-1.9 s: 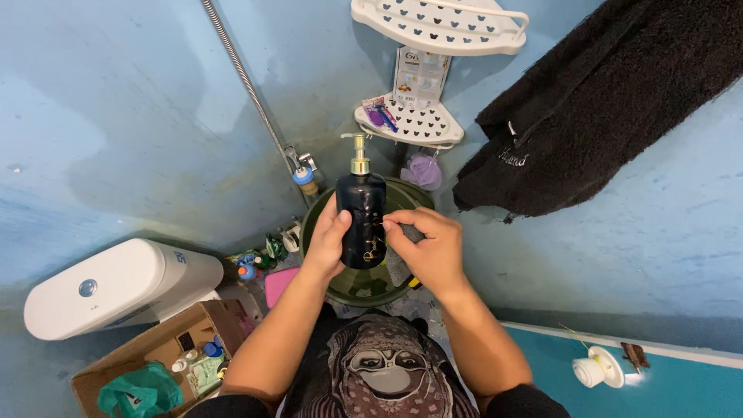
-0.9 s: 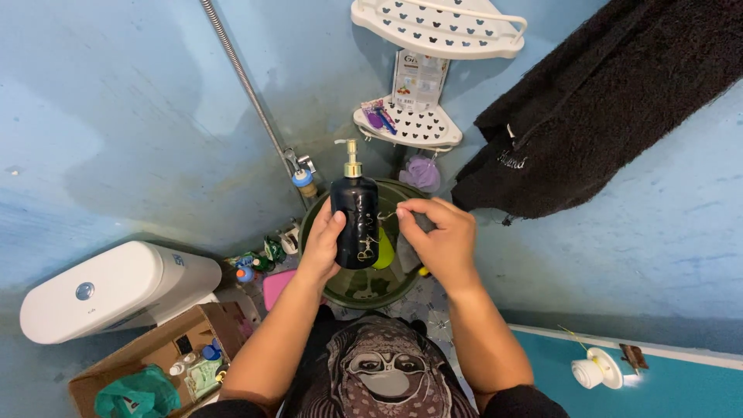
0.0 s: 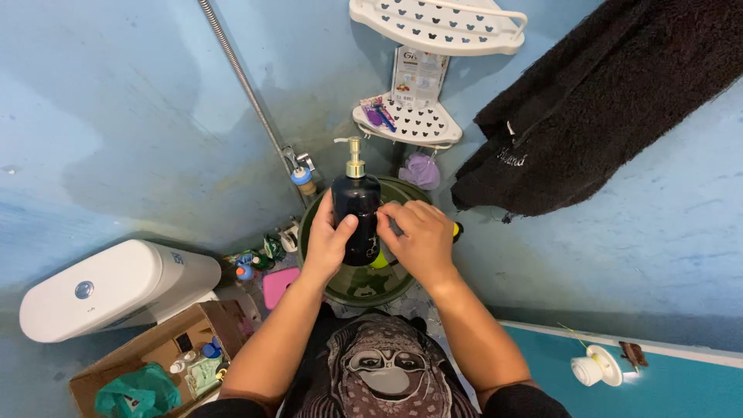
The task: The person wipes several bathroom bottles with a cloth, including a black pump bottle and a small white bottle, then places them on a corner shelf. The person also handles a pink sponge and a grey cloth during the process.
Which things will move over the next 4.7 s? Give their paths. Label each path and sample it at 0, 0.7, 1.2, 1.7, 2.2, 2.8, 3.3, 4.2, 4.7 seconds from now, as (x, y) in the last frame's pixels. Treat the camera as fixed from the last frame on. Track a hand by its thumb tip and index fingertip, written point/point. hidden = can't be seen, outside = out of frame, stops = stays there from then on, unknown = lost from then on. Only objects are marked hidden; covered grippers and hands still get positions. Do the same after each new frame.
grey and yellow cloth mitt: (425, 237) (400, 227) (399, 232) (406, 240) (401, 253) (397, 257) stops
left hand: (353, 216)/(349, 185) (357, 214)/(347, 179) (357, 215)/(344, 179) (339, 208)/(351, 185) (335, 209)/(349, 183) (339, 210)/(347, 184) (341, 209)/(350, 184) (336, 203)/(347, 182) (334, 203)/(345, 182)
right hand: (379, 214)/(384, 211) (379, 215)/(383, 207) (380, 225)/(386, 222) (388, 228)/(390, 222) (382, 235)/(383, 227) (378, 237)/(380, 232) stops

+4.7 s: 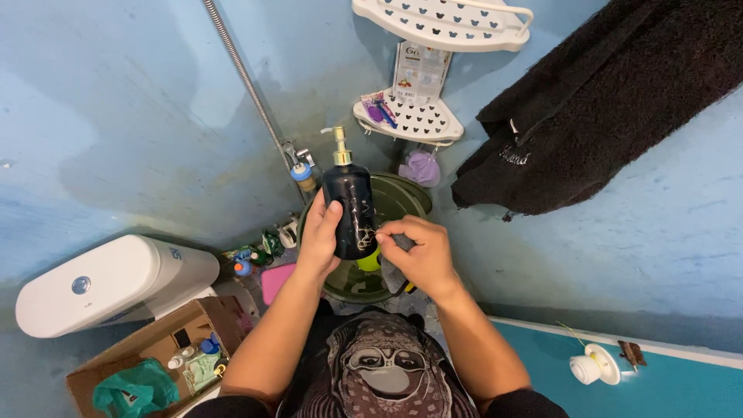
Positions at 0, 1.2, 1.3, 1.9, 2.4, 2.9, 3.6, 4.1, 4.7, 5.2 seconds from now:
black pump bottle: (352, 209) (176, 341) (170, 351) (151, 367) (129, 332) (89, 316) (186, 226) (319, 205) (355, 196) (360, 189)
grey and yellow cloth mitt: (398, 258) (177, 271) (164, 273) (180, 229) (200, 243) (183, 277) (218, 268) (350, 213) (390, 212) (432, 212)
left hand: (336, 201)/(347, 179) (198, 341)/(148, 337) (194, 351)/(143, 352) (171, 366)/(133, 369) (138, 327)/(113, 331) (71, 327)/(84, 302) (154, 241)/(181, 202) (290, 200)/(323, 181) (325, 187)/(363, 173) (320, 176)/(358, 136)
right hand: (382, 237)/(382, 231) (134, 263)/(143, 258) (120, 267)/(130, 261) (147, 264)/(139, 262) (170, 273)/(143, 264) (144, 268)/(152, 262) (228, 274)/(197, 238) (337, 211)/(336, 176) (376, 207)/(388, 168) (447, 192)/(451, 180)

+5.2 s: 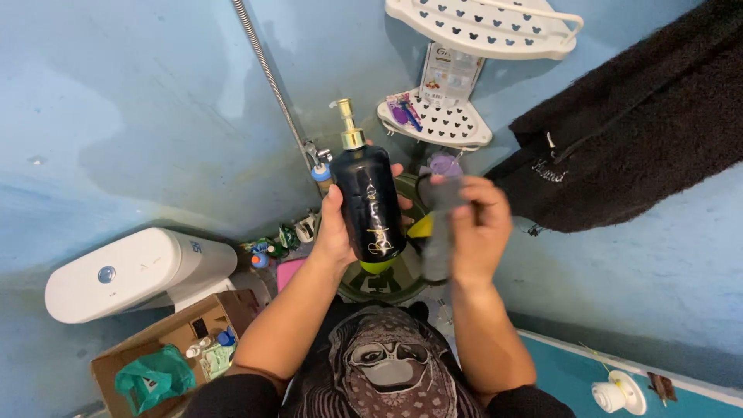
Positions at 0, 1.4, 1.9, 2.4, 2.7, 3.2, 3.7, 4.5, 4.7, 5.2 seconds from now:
black pump bottle: (368, 200) (356, 205) (368, 211) (361, 209) (360, 213) (351, 211) (363, 226) (343, 201) (354, 195) (354, 203)
grey and yellow cloth mitt: (439, 228) (378, 254) (389, 254) (389, 262) (385, 265) (378, 271) (373, 205) (353, 249) (375, 231) (376, 240)
left hand: (328, 187)/(369, 144) (321, 193)/(379, 175) (330, 198)/(385, 180) (324, 197)/(374, 173) (321, 198)/(373, 177) (315, 195)/(368, 175) (327, 199)/(372, 190) (301, 180)/(347, 174) (322, 198)/(363, 186) (320, 195)/(351, 179)
right hand: (456, 208)/(460, 196) (379, 263)/(370, 238) (387, 259)/(382, 238) (386, 272)/(382, 252) (386, 275)/(376, 256) (378, 284)/(370, 263) (366, 215)/(352, 180) (334, 269)/(320, 239) (337, 231)/(320, 191) (364, 214)/(398, 161)

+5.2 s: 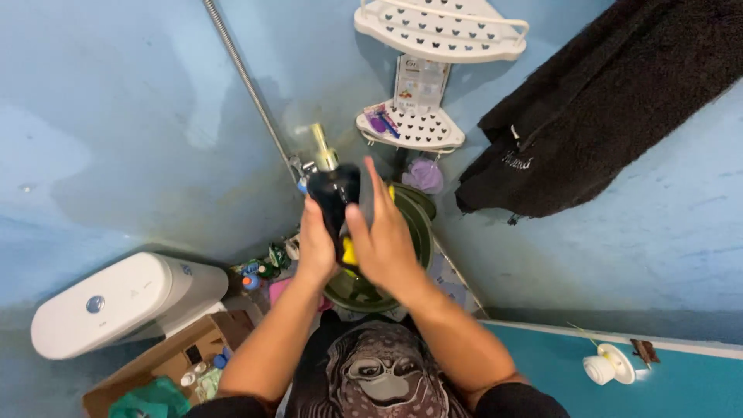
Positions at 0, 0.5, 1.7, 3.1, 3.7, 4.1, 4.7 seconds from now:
black pump bottle: (338, 206) (344, 200) (372, 186) (343, 177) (346, 175) (339, 175) (285, 204)
grey and yellow cloth mitt: (360, 232) (373, 214) (396, 214) (386, 236) (389, 232) (394, 232) (361, 228)
left hand: (304, 199)/(333, 183) (306, 181)/(347, 174) (359, 167)/(371, 157) (345, 174)/(324, 155) (358, 177)/(320, 149) (337, 169)/(322, 151) (261, 206)/(266, 181)
right hand: (347, 208)/(374, 157) (364, 233)/(369, 187) (393, 173)/(377, 177) (373, 219)/(374, 212) (377, 212)/(379, 207) (384, 210)/(386, 207) (343, 205)/(343, 200)

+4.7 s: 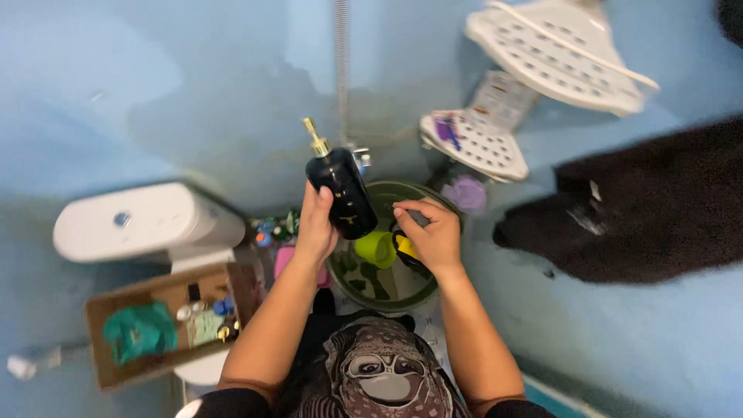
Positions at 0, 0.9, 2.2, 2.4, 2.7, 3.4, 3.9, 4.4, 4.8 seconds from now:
black pump bottle: (341, 190) (159, 314) (292, 218) (332, 220) (363, 216) (384, 208) (384, 209) (386, 209) (386, 201)
grey and yellow cloth mitt: (409, 238) (198, 217) (331, 250) (365, 261) (395, 264) (414, 250) (421, 249) (431, 242) (423, 241)
left hand: (321, 186)/(328, 161) (147, 324)/(146, 311) (289, 213)/(289, 196) (328, 222)/(332, 197) (361, 219)/(362, 193) (383, 206)/(381, 185) (384, 202)/(382, 182) (382, 204)/(381, 186) (372, 204)/(389, 186)
right hand: (399, 210)/(399, 204) (168, 214)/(172, 212) (334, 248)/(329, 244) (362, 267)/(357, 261) (381, 280)/(377, 275) (398, 263)/(396, 257) (408, 252)/(407, 251) (417, 251)/(417, 247) (399, 216)/(406, 173)

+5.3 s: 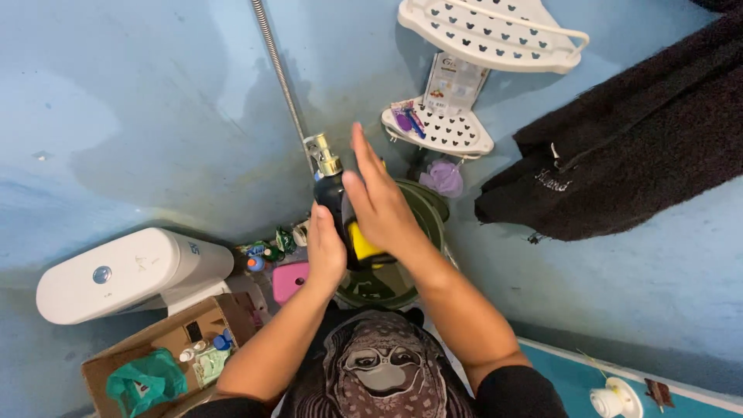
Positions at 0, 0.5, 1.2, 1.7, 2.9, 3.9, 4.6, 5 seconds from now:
black pump bottle: (336, 206) (345, 213) (361, 186) (379, 185) (394, 194) (384, 188) (363, 171) (361, 150)
grey and yellow cloth mitt: (362, 226) (371, 212) (380, 194) (394, 215) (433, 158) (407, 205) (382, 204) (369, 190)
left hand: (319, 206)/(336, 186) (318, 201)/(335, 180) (327, 177)/(338, 159) (355, 190)/(345, 159) (380, 199)/(374, 158) (387, 215)/(360, 172) (343, 152)/(387, 166) (347, 163)/(383, 170)
right hand: (348, 179)/(362, 128) (356, 146)/(347, 114) (391, 188)/(399, 152) (396, 227)/(411, 191) (429, 156)/(423, 153) (384, 201)/(432, 153) (371, 239)/(373, 204) (352, 228)/(342, 210)

